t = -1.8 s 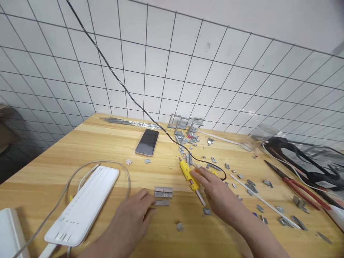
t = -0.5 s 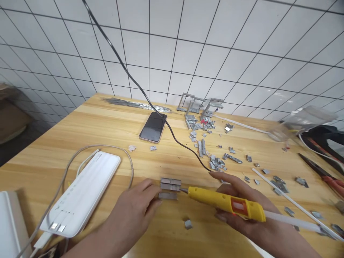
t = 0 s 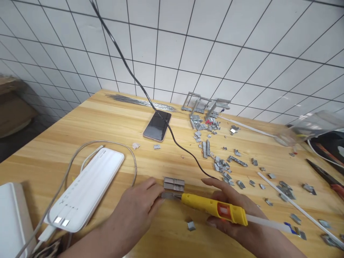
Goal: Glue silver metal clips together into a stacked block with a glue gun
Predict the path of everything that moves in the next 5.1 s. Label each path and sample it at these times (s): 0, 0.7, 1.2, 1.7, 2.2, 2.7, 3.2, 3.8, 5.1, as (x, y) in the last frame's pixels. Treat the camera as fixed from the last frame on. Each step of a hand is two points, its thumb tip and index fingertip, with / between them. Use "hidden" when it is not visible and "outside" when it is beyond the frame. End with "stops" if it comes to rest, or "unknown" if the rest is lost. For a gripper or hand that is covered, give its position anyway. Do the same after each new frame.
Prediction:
yellow hot glue gun: (216, 209) (213, 207) (213, 207) (213, 207) (215, 208) (214, 209) (237, 189) (215, 183) (216, 180)
right hand: (211, 214)/(201, 182) (208, 212)/(199, 184) (210, 212)/(201, 186) (210, 214)/(202, 187) (210, 216)/(202, 188) (210, 219)/(201, 188) (236, 195)/(229, 170) (234, 190)/(211, 167) (181, 197)/(175, 200)

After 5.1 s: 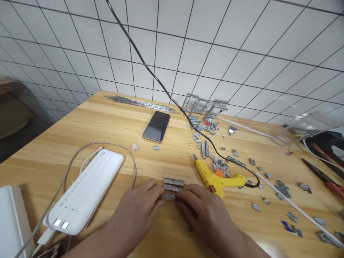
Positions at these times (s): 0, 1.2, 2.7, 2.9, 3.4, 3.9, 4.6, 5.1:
right hand: (181, 198)/(175, 201) (181, 199)/(179, 207) (181, 198)/(177, 202) (181, 199)/(177, 202) (185, 200)/(182, 205) (183, 200)/(180, 206) (183, 197)/(181, 204) (195, 195)/(192, 198)

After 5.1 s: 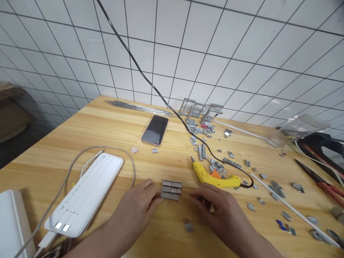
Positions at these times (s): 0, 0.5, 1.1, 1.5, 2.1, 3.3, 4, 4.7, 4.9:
small silver metal clip: (261, 201) (261, 201) (263, 199) (247, 212) (175, 208) (179, 219) (185, 198) (182, 197) (181, 197)
left hand: (157, 195)/(160, 203) (159, 194)/(159, 203) (159, 195)/(159, 203) (165, 200)/(169, 208) (171, 213)/(172, 220) (170, 220)/(176, 220) (157, 196)/(159, 200) (157, 194)/(159, 202) (158, 195)/(160, 203)

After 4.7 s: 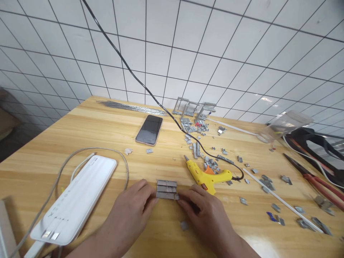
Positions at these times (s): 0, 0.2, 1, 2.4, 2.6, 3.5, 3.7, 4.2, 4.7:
left hand: (152, 195)/(154, 203) (153, 195)/(155, 203) (152, 196)/(155, 203) (152, 199)/(155, 202) (152, 199)/(157, 199) (151, 202)/(156, 206) (155, 205)/(159, 203) (156, 202)/(158, 205) (162, 200)/(165, 204)
right hand: (182, 197)/(176, 197) (181, 197)/(176, 198) (181, 197)/(175, 196) (182, 201)/(179, 199) (183, 200)/(179, 202) (185, 207)/(179, 204) (185, 206)/(178, 202) (181, 206)/(179, 209) (180, 203)/(177, 207)

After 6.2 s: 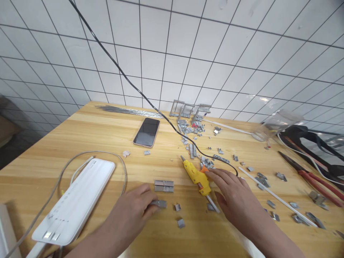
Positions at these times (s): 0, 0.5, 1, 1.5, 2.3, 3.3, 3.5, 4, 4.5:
yellow hot glue gun: (199, 178) (200, 181) (213, 197) (205, 198) (202, 199) (202, 199) (202, 198) (203, 196) (201, 198)
left hand: (152, 202)/(156, 208) (147, 202)/(152, 209) (152, 202)/(157, 205) (156, 203)/(163, 205) (160, 201)/(164, 204) stops
right hand: (221, 189)/(204, 173) (212, 186)/(203, 173) (213, 204)/(200, 196) (208, 209)/(205, 210) (203, 210)/(206, 214) stops

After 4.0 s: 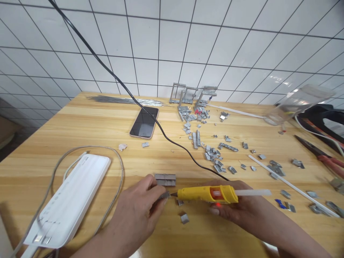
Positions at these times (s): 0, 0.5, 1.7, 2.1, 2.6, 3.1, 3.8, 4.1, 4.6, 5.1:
right hand: (209, 204)/(210, 207) (208, 205)/(211, 209) (209, 205)/(208, 205) (208, 207)/(212, 212) (207, 207)/(212, 212) (204, 204)/(205, 206) (204, 203)/(201, 202) stops

